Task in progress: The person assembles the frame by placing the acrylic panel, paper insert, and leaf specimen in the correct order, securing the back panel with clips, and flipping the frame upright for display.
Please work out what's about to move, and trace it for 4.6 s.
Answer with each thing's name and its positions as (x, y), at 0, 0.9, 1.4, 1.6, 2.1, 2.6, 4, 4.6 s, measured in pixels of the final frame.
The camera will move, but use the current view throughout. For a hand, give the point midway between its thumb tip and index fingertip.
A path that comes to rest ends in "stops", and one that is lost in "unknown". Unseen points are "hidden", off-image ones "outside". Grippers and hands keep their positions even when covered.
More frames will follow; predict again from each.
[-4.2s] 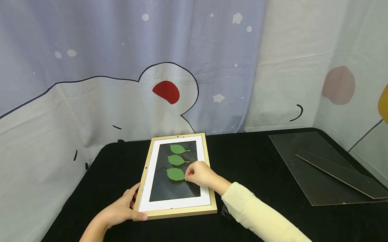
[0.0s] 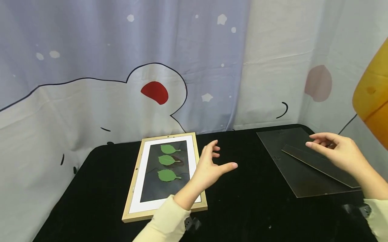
left hand: (224, 151) (272, 162) (279, 168) (281, 170) (284, 173) (291, 177) (287, 173) (287, 176)
right hand: (305, 142) (329, 148) (341, 156) (340, 159) (339, 162) (336, 164) unknown

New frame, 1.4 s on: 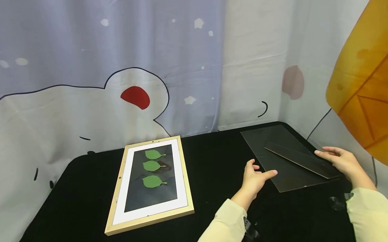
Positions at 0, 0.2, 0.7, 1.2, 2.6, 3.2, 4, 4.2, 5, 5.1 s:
black back panel with stand: (287, 157) (287, 157) (287, 157) (287, 157) (288, 156) (288, 156) (289, 156) (289, 156) (281, 149) (278, 149)
left hand: (262, 165) (263, 167) (267, 169) (272, 173) (270, 169) (269, 173) (269, 174) (268, 174) (254, 169) (251, 168)
right hand: (316, 150) (315, 152) (315, 155) (313, 157) unknown

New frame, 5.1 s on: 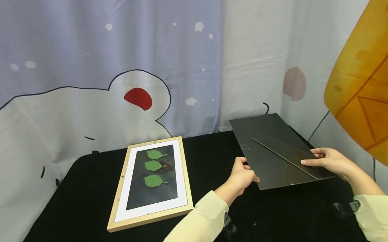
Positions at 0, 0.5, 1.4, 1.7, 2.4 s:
black back panel with stand: (277, 149) (263, 144) (229, 145) (219, 146) hidden
left hand: (251, 169) (234, 164) (198, 168) (186, 169) unknown
right hand: (303, 155) (290, 154) (261, 156) (250, 156) unknown

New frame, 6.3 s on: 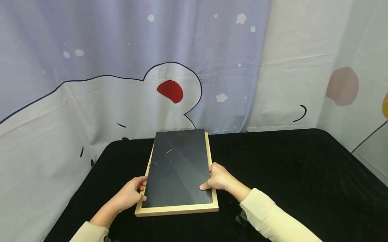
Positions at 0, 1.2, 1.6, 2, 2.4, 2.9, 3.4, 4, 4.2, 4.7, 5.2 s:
wooden picture frame: (179, 172) (179, 172) (179, 172) (179, 172) (179, 172) (179, 172) (186, 172) (202, 176) (207, 178) (214, 181) (215, 182)
black back panel with stand: (179, 167) (179, 168) (179, 169) (179, 170) (179, 170) (179, 170) (186, 170) (202, 174) (207, 176) (214, 179) (215, 180)
left hand: (146, 187) (146, 188) (146, 188) (146, 188) (148, 184) (148, 184) (155, 185) (169, 189) (174, 192) (182, 196) (183, 194)
right hand: (203, 180) (202, 181) (202, 181) (202, 179) (202, 180) (202, 180) (211, 181) (227, 186) (233, 189) (241, 191) (242, 186)

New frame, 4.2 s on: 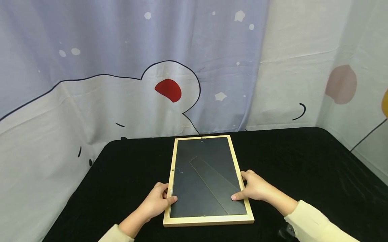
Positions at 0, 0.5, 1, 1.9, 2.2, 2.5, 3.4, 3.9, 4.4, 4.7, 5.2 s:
wooden picture frame: (206, 177) (213, 181) stops
black back panel with stand: (206, 175) (213, 179) stops
left hand: (173, 191) (181, 196) (182, 194) (185, 186) (185, 186) (186, 185) (184, 187) stops
right hand: (232, 188) (240, 191) (241, 186) (235, 177) (234, 177) (234, 176) (242, 170) (243, 177) stops

